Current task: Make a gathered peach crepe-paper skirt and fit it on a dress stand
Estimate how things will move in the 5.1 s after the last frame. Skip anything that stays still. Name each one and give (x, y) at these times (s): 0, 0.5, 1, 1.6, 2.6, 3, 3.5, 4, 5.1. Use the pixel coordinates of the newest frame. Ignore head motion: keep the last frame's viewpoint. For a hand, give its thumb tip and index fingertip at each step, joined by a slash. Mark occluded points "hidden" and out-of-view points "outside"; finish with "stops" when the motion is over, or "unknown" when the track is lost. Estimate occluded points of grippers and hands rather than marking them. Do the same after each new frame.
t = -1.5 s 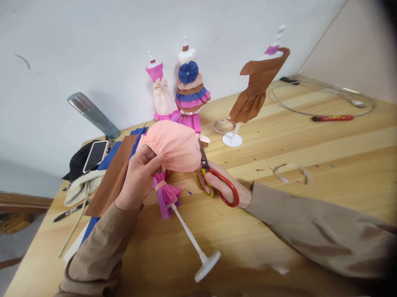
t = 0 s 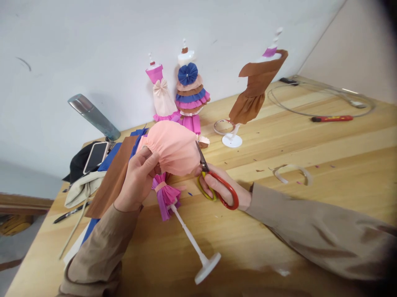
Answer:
gathered peach crepe-paper skirt: (172, 148) (173, 149) (177, 154) (177, 156) (173, 151) (167, 144) (162, 141) (164, 141) (167, 143)
red and yellow handled scissors: (212, 177) (212, 178) (213, 179) (214, 179) (213, 178) (211, 172) (214, 164) stops
left hand: (161, 151)/(164, 153) (164, 153)/(165, 154) (166, 155)/(167, 156) (168, 156)/(168, 158) (163, 154)/(164, 155) (157, 149)/(161, 140) (153, 149)/(157, 138) (157, 151)/(160, 137) (158, 151)/(161, 139)
right hand: (204, 176)/(199, 178) (205, 179)/(196, 176) (206, 180)/(198, 178) (206, 179)/(200, 181) (203, 174)/(201, 180) (202, 173)/(192, 172) (200, 164)/(198, 170) (203, 164)/(199, 171) (204, 164)/(201, 171)

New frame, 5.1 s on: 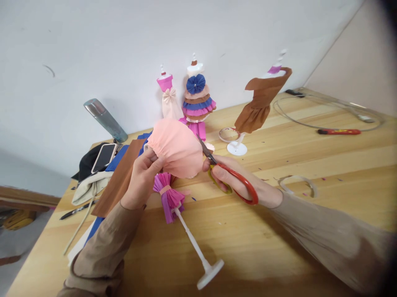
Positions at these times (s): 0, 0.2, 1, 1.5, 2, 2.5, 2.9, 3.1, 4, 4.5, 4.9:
gathered peach crepe-paper skirt: (176, 148) (176, 148) (174, 147) (177, 147) (179, 147) (179, 147) (180, 147) (180, 148) (182, 149) stops
left hand: (167, 155)/(170, 143) (166, 155)/(170, 144) (167, 155)/(170, 145) (170, 159)/(175, 146) (172, 161)/(177, 147) (173, 162)/(179, 148) (174, 162)/(179, 151) (175, 164)/(178, 151) (178, 168)/(181, 154) (181, 167)/(184, 157) (181, 168)/(184, 158)
right hand: (211, 169)/(207, 176) (211, 168)/(206, 176) (206, 166)/(206, 177) (212, 168)/(207, 178) (212, 167)/(212, 178) (212, 166)/(211, 178) (213, 163)/(211, 176) (211, 162)/(211, 175) (214, 166)/(212, 177) (216, 165)/(218, 179) (216, 163)/(216, 176)

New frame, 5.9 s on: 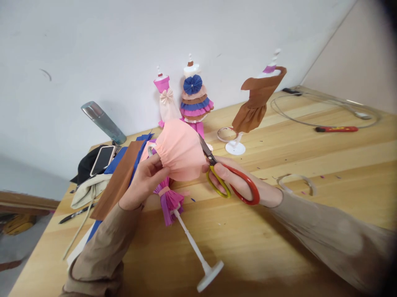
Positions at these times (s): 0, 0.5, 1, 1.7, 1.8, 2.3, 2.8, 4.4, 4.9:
gathered peach crepe-paper skirt: (180, 150) (182, 151) (181, 155) (182, 159) (181, 158) (177, 153) stops
left hand: (177, 169)/(180, 160) (175, 170)/(181, 164) (176, 171)/(181, 159) (170, 164)/(176, 159) (168, 162)/(175, 159) (164, 156)/(170, 149) (172, 158)/(174, 148) (172, 157)/(174, 149) (169, 156)/(171, 146)
right hand: (214, 164)/(212, 177) (212, 165)/(215, 178) (213, 164)/(211, 176) (215, 164)/(208, 176) (215, 164)/(207, 176) (210, 173)/(206, 179) unknown

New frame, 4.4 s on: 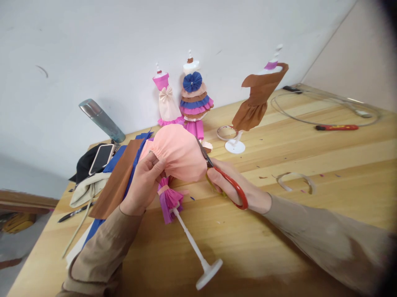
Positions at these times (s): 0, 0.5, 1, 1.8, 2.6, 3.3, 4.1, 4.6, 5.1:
left hand: (171, 156)/(173, 148) (168, 154)/(170, 145) (168, 155)/(170, 145) (168, 157)/(170, 145) (173, 160)/(175, 151) (173, 161)/(176, 150) (172, 160)/(175, 147) (165, 155)/(168, 145) (162, 154)/(168, 148)

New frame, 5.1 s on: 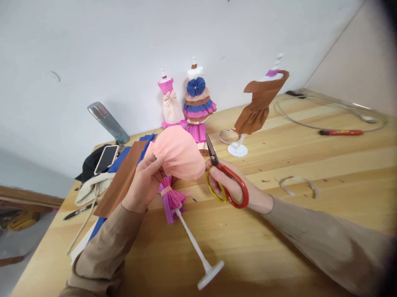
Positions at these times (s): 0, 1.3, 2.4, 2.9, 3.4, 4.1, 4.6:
left hand: (166, 155)/(172, 150) (176, 159)/(177, 148) (176, 161)/(178, 153) (177, 164)/(175, 165) (177, 164)/(178, 160) (177, 163)/(179, 156) (177, 163)/(179, 153)
right hand: (208, 166)/(206, 174) (206, 172)/(209, 182) (207, 170)/(208, 174) (206, 171)/(208, 176) (205, 171)/(206, 173) (206, 169)/(213, 179) (208, 166)/(213, 178)

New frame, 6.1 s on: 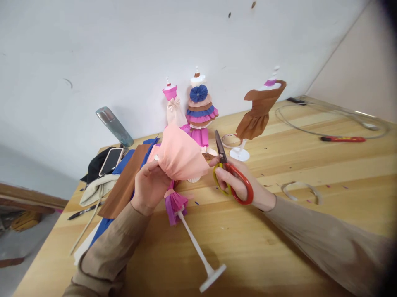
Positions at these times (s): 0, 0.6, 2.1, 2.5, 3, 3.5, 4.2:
red and yellow handled scissors: (228, 171) (227, 180) (226, 183) (226, 183) (225, 183) (225, 184) (223, 186)
left hand: (160, 162)/(161, 160) (164, 156)/(166, 153) (175, 161)/(177, 156) (175, 162)/(177, 158) (176, 162)/(176, 157) (175, 162)/(175, 162) (172, 162)/(174, 158)
right hand: (213, 167)/(211, 166) (216, 182)/(206, 177) (216, 182)/(210, 186) (216, 181)/(210, 186) (216, 180)/(213, 187) (215, 179)/(214, 188) (211, 184)/(211, 190)

